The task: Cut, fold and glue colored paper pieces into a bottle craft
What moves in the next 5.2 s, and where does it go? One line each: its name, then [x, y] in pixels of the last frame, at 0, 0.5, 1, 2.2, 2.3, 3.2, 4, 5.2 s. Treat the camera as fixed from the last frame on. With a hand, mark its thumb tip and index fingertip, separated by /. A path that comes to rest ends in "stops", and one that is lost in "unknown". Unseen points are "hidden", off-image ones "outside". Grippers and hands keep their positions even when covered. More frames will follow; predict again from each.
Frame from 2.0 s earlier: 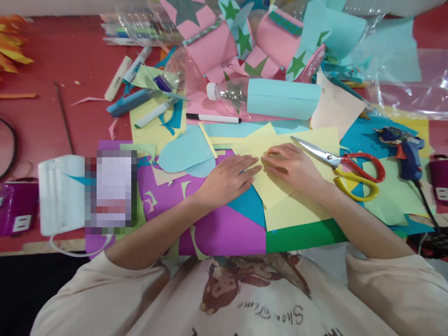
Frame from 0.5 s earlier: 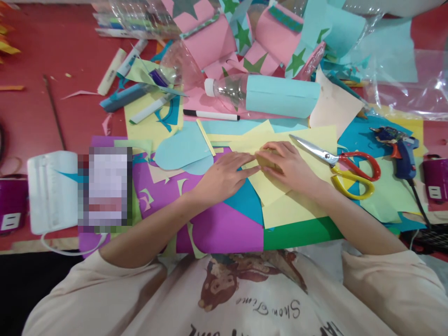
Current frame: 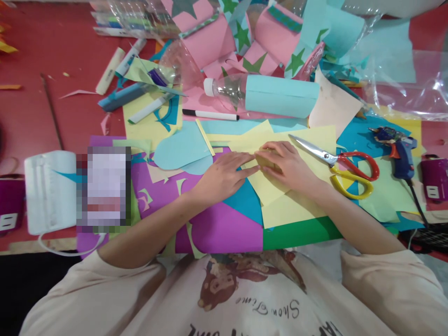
white marker pen: [212, 115] [212, 115] [212, 115] [212, 115] [212, 115] [212, 115] [198, 111] [293, 139]
black marker cap: [188, 112] [188, 112] [188, 112] [188, 112] [188, 112] [188, 112] [190, 109] [286, 135]
left hand: [245, 172]/[260, 170] [247, 174]/[260, 168] [247, 174]/[259, 168] [248, 176]/[260, 168] [248, 176]/[260, 167] [258, 186]/[263, 170] stops

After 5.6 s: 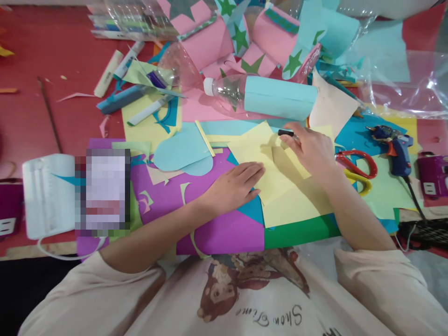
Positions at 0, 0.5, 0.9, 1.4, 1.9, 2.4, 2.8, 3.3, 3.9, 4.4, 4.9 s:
white marker pen: [295, 137] [315, 119] [300, 143] [292, 172] [287, 174] [278, 171] [277, 171] [305, 148] [288, 156] [286, 157] [290, 155]
black marker cap: [284, 133] [272, 135] stops
left hand: [258, 189]/[264, 171] [258, 189]/[264, 171] [258, 188]/[264, 171] [258, 189]/[261, 173] [258, 187]/[263, 170] [250, 178]/[262, 156] [253, 181]/[265, 171] [255, 183]/[263, 173] [257, 186]/[263, 174] stops
right hand: [282, 135]/[285, 130] [310, 129]/[313, 88] [304, 133]/[290, 127] [270, 161]/[270, 160] [272, 161]/[270, 160] [267, 166]/[264, 159] [265, 166]/[264, 159] [283, 139]/[281, 147] [266, 157]/[268, 157] [265, 157]/[267, 158] [268, 153]/[271, 154]

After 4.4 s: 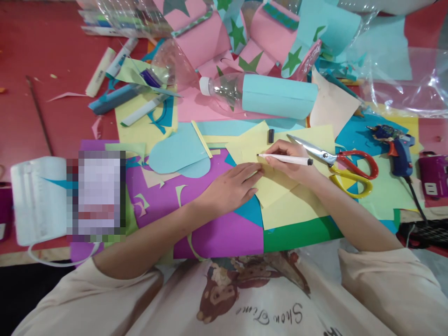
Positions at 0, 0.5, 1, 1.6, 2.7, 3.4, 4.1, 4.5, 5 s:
white marker pen: [286, 159] [289, 156] [294, 153] [299, 153] [280, 157] [271, 160] [275, 157] [279, 156] [284, 156]
right hand: [264, 159]/[267, 159] [267, 154]/[270, 155] [272, 151]/[277, 154] [277, 152]/[282, 155] [265, 156]/[264, 155] [258, 162]/[257, 161] [260, 158]/[261, 157] [263, 154]/[266, 157] [269, 153]/[275, 158]

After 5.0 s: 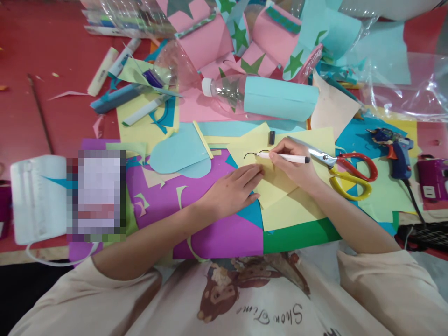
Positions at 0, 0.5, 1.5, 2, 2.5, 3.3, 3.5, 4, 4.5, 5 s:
white marker pen: [285, 158] [306, 153] [306, 151] [287, 183] [290, 158] [278, 171] [278, 172] [223, 126] stops
black marker cap: [272, 137] [272, 137] [277, 131] [251, 163] [244, 162] [241, 177] [241, 175] [199, 131] stops
small yellow paper piece: [265, 161] [265, 161] [265, 161] [265, 161] [265, 161] [265, 161] [265, 161] [266, 159] [280, 151] [271, 155]
small yellow paper piece: [251, 160] [251, 160] [251, 160] [251, 160] [251, 160] [251, 160] [251, 160] [251, 160] [245, 150] [245, 148]
left hand: [258, 193]/[261, 175] [258, 193]/[262, 176] [251, 177]/[259, 171] [247, 169]/[258, 155] [245, 169]/[243, 160] [251, 181]/[251, 177] [251, 179]/[251, 175] [218, 147]/[197, 111] [248, 163]/[245, 170] [267, 161]/[256, 175]
right hand: [270, 155]/[276, 159] [290, 143]/[287, 151] [310, 138]/[272, 144] [282, 184]/[247, 178] [278, 151]/[279, 157] [263, 174]/[269, 177] [261, 174]/[267, 174] [271, 155]/[271, 150] [284, 152]/[290, 150] [281, 148]/[284, 142]

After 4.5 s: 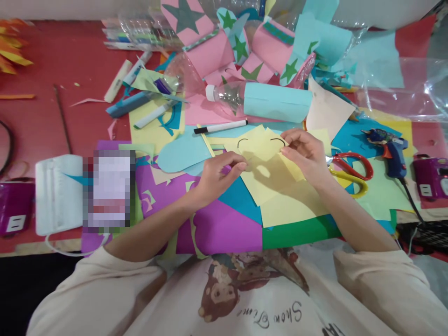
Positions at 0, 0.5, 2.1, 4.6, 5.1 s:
small yellow paper piece: [277, 148] [268, 152] [264, 159] [252, 161] [252, 161]
left hand: [246, 160]/[245, 168] [264, 158]/[255, 172] [273, 165]/[273, 176] [262, 166]/[249, 181] [260, 165]/[253, 183]
right hand: [280, 149]/[286, 148] [277, 146]/[280, 141] [348, 174]/[347, 156] unknown

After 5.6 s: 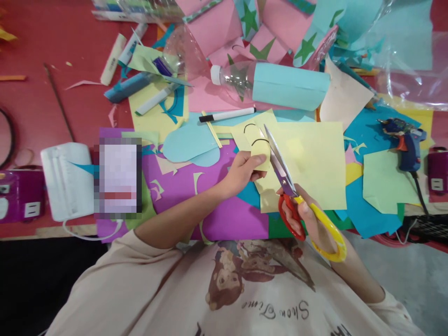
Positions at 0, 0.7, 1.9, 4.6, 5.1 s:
red and yellow scissors: [290, 189] [294, 188] [295, 191] [288, 192] [301, 190]
small yellow paper piece: [260, 151] [260, 148] [258, 144] [253, 143] [263, 147]
left hand: [270, 155]/[259, 174] [265, 152]/[266, 169] [260, 148]/[262, 163] [259, 148]/[260, 166] [277, 158]/[270, 156]
right hand: [289, 200]/[280, 202] [302, 200]/[284, 194] [296, 203]/[284, 198] [293, 205]/[276, 200] [308, 195]/[286, 193]

